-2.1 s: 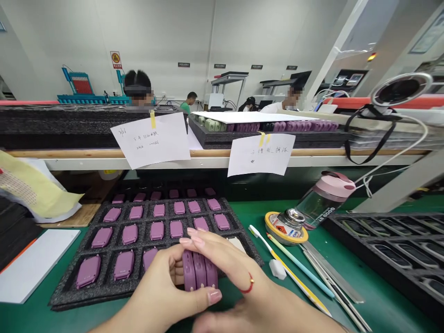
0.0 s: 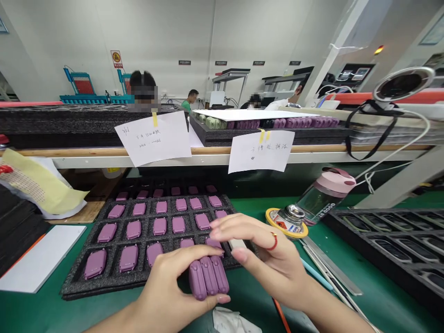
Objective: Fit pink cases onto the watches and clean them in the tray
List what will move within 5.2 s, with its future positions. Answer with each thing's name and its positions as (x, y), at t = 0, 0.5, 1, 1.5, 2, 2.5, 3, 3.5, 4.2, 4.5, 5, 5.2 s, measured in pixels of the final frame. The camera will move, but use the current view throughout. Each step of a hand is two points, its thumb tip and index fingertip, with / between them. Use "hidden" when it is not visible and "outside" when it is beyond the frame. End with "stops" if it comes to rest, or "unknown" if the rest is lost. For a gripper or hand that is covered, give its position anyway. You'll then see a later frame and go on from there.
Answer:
pink smartwatch: (219, 275) (198, 266) (193, 271) (195, 269) (192, 267) (188, 272) (197, 272) (194, 232) stops
pink smartwatch: (209, 277) (188, 269) (178, 274) (180, 274) (181, 273) (177, 260) (177, 281) (167, 236) (198, 266) (195, 268) (195, 272) (194, 272)
pink smartwatch: (198, 279) (180, 272) (173, 276) (173, 276) (173, 274) (168, 265) (163, 257) (160, 250) (180, 275) (178, 276) stops
clear screen film: hidden hidden (198, 260) (214, 224) (197, 263) hidden hidden hidden hidden hidden hidden hidden
clear screen film: hidden hidden hidden hidden hidden hidden hidden hidden (199, 260) (229, 230) (205, 258) (194, 281)
left hand: (227, 298)/(221, 253) (191, 231)/(214, 252) (182, 229)/(213, 265) (185, 231)/(212, 252) (186, 232)/(210, 249) (189, 239)/(205, 257) (194, 238)/(202, 252) (165, 213)/(179, 223) (189, 231)/(206, 257) (189, 231)/(212, 251) (191, 234)/(209, 254) (190, 233)/(207, 252)
right hand: (235, 256)/(217, 244) (200, 284)/(205, 281) (217, 257)/(219, 262) (227, 240)/(224, 240) (232, 290)/(203, 283) (186, 301)/(184, 249) (199, 293)/(194, 246) (197, 236)/(191, 219) (211, 257)/(213, 263) (245, 231)/(245, 237) (229, 271)/(217, 273) (229, 305)/(199, 303)

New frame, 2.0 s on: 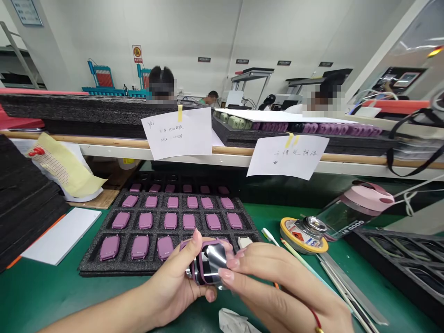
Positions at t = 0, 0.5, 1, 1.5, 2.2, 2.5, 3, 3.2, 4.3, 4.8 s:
pink smartwatch: (213, 263) (206, 267) (217, 268) (207, 229) stops
pink smartwatch: (198, 266) (193, 254) (192, 273) (182, 229) (213, 263) (210, 264) (213, 268) (213, 267) (227, 235) (223, 249)
pink smartwatch: (189, 266) (183, 257) (178, 249) (174, 242) (195, 269) (193, 269) (194, 272) (194, 271) (199, 261) (225, 317)
clear screen film: hidden hidden hidden hidden (217, 257) (254, 232) (226, 256) (213, 277) hidden hidden
left hand: (206, 228)/(227, 247) (208, 235)/(220, 255) (213, 235)/(217, 250) (182, 206)/(194, 218) (205, 227)/(222, 255) (206, 227)/(228, 251) (211, 230)/(226, 252) (210, 229)/(224, 251) (223, 244)/(217, 259) (241, 264)/(242, 315)
right hand: (252, 292)/(224, 280) (199, 294)/(202, 244) (214, 289)/(214, 243) (208, 233)/(204, 216) (230, 256)/(233, 262) (272, 235)/(272, 241) (250, 272)/(241, 273) (251, 306)/(219, 299) (220, 243)/(223, 215) (210, 229)/(209, 209)

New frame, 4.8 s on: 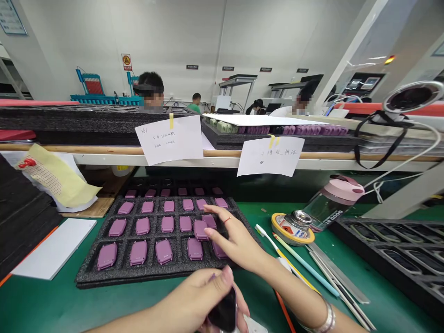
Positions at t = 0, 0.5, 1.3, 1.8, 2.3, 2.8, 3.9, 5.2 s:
pink smartwatch: (223, 310) (209, 255) (213, 260) (210, 263) (206, 255) (208, 260) (210, 262) (200, 230)
clear screen film: hidden (208, 258) (218, 253) (214, 262) (207, 254) (253, 218) (211, 261) hidden
left hand: (235, 258)/(240, 307) (205, 226)/(217, 242) (204, 228)/(224, 244) (200, 232)/(221, 242) (198, 228)/(215, 237) (197, 225)/(222, 243) (195, 233)/(218, 246) (187, 216)/(179, 238)
right hand: (207, 229)/(204, 210) (214, 262)/(215, 263) (216, 277)/(220, 260) (217, 281)/(210, 284) (216, 267)/(211, 275) (266, 246)/(263, 252) (210, 308)/(202, 279) (203, 243)/(188, 224)

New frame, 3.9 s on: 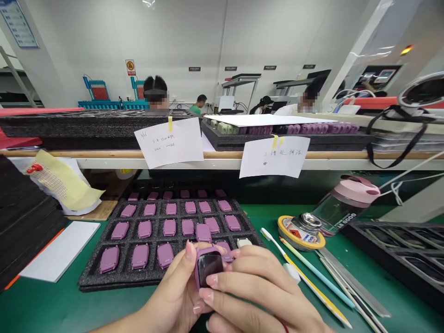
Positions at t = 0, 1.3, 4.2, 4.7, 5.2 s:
pink smartwatch: (210, 269) (203, 234) hidden hidden hidden
left hand: (194, 239)/(219, 252) (187, 220)/(180, 242) unknown
right hand: (209, 318)/(201, 287) (205, 247)/(190, 228) (154, 177)/(155, 172) (132, 180)/(133, 176) (140, 188)/(141, 182)

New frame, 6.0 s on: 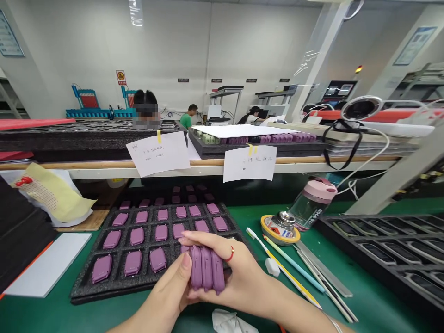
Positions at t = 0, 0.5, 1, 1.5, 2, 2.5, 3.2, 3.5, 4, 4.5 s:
pink smartwatch: (218, 271) (221, 273) (214, 276) (215, 278) (211, 285) (212, 277) (211, 274) (213, 275) (216, 276) (209, 275)
stack of pink smartwatches: (201, 268) (205, 272) (199, 275) (199, 277) (196, 288) (198, 281) (196, 273) (198, 271) (199, 273) (194, 276)
left hand: (188, 250)/(208, 250) (195, 256)/(212, 268) (224, 303)/(208, 255) (226, 310)/(209, 268) (221, 307)/(218, 267) (222, 307)/(212, 245) (221, 300)/(205, 255) (212, 284)/(207, 255) (205, 270)/(211, 258) (219, 288)/(212, 259)
right hand: (191, 300)/(183, 234) (196, 294)/(201, 214) (189, 296)/(195, 218) (190, 303)/(194, 218) (214, 291)/(203, 215) (188, 319)/(196, 214) (193, 306)/(202, 216) (194, 299)/(204, 216) (194, 302)/(204, 215) (191, 302)/(200, 226)

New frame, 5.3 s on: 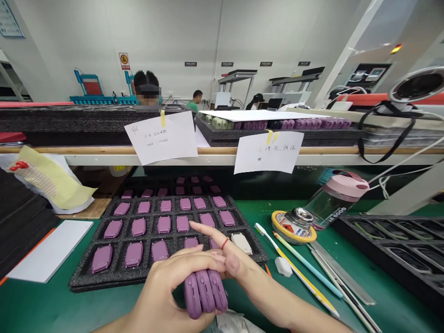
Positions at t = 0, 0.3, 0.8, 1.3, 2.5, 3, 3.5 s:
pink smartwatch: (218, 290) (219, 285) (200, 269) (200, 271) (196, 278) (201, 276) (211, 238)
stack of pink smartwatches: (199, 293) (201, 288) (183, 275) (181, 282) (177, 288) (177, 283) (166, 245)
clear screen film: hidden hidden hidden (224, 246) (195, 279) hidden hidden
left hand: (222, 302)/(228, 270) (223, 311)/(221, 254) (202, 244)/(214, 253) (192, 240)/(213, 253) (187, 243)/(209, 261) (188, 239)/(200, 260) (173, 223)/(175, 227)
right hand: (224, 253)/(191, 224) (191, 322)/(199, 213) (194, 296)/(193, 245) (230, 244)/(230, 250) (219, 318)/(184, 300) (195, 299)/(196, 248) (210, 250)/(205, 225)

